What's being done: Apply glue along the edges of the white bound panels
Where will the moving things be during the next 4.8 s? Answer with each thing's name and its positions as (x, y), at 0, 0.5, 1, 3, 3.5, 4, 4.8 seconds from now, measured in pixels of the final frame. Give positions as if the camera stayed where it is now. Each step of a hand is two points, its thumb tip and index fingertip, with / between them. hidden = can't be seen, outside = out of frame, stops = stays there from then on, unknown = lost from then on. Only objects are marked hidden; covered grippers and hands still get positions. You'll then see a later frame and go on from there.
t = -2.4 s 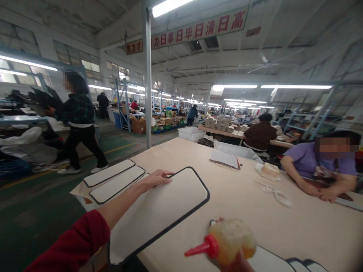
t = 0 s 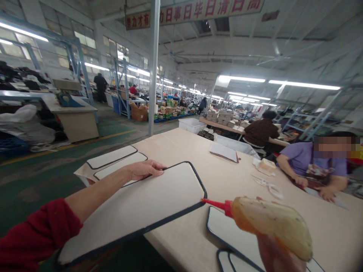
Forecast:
glue squeeze bottle with red nozzle: (267, 221) (260, 216) (256, 217) (247, 236) (250, 225) (253, 213) (238, 199)
white panel with dark binding: (139, 210) (146, 213) (153, 215) (175, 202) (175, 197) (174, 199) (178, 210)
left hand: (167, 176)/(171, 175) (171, 175)/(173, 174) (176, 176)/(178, 173) (185, 168)/(185, 167) (183, 165)/(184, 164) (182, 164)/(180, 162) (183, 177)/(182, 176)
right hand: (264, 226)/(278, 206) (257, 222)/(277, 204) (251, 224)/(269, 204) (256, 247)/(259, 219) unknown

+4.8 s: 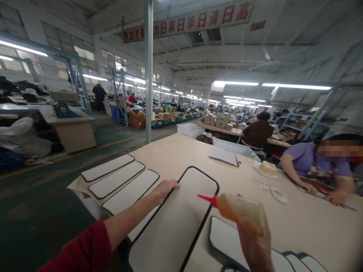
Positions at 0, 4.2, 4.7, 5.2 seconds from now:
glue squeeze bottle with red nozzle: (238, 211) (217, 230) (201, 249) outside
white panel with dark binding: (175, 225) (175, 236) (176, 235) (173, 226)
white panel with dark binding: (233, 243) (233, 243) (233, 243) (277, 248)
left hand: (180, 188)/(179, 186) outside (160, 271)/(167, 254) (226, 246)/(227, 232)
right hand: (237, 215)/(248, 202) (219, 226)/(223, 225) (208, 241)/(210, 241) outside

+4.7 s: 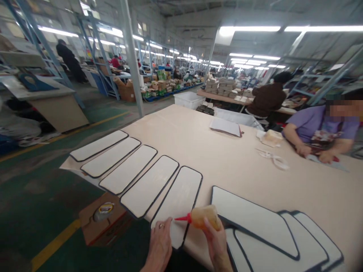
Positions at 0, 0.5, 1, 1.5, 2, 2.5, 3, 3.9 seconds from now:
glue squeeze bottle with red nozzle: (203, 218) outside hidden hidden hidden hidden hidden hidden
white panel with dark binding: (178, 204) (175, 195) stops
white panel with dark binding: (254, 220) (265, 223) (259, 229) (308, 252) outside hidden hidden hidden
left hand: (165, 233)/(171, 219) (228, 214)/(228, 201) (258, 221)/(248, 204) (269, 202)/(256, 191) outside outside outside unknown
right hand: (210, 212)/(212, 210) outside unknown

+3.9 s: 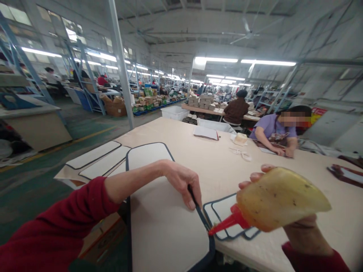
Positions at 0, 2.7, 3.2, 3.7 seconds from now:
glue squeeze bottle with red nozzle: (277, 199) (263, 206) (260, 209) (259, 208)
white panel with dark binding: (164, 215) (153, 203) (151, 199) (144, 202)
left hand: (193, 214)/(200, 218) (180, 177)/(178, 182) (176, 173)/(175, 177) (173, 167)/(172, 171)
right hand: (303, 201)/(268, 169) (275, 195)/(264, 181) (266, 202)/(256, 189) (253, 213)/(257, 197)

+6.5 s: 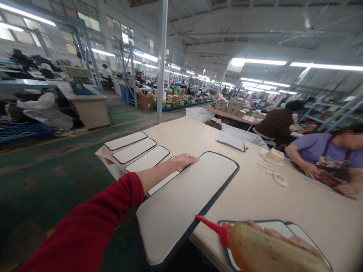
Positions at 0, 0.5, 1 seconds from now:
white panel with dark binding: (184, 204) (188, 195) (183, 193)
left hand: (205, 160)/(199, 164) (203, 154)/(198, 158) (197, 150)/(193, 154)

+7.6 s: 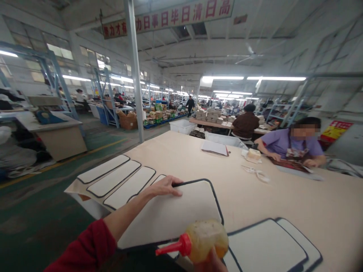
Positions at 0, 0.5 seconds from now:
white panel with dark binding: (173, 215) (156, 228)
left hand: (183, 196)/(185, 193) (169, 208)/(175, 204)

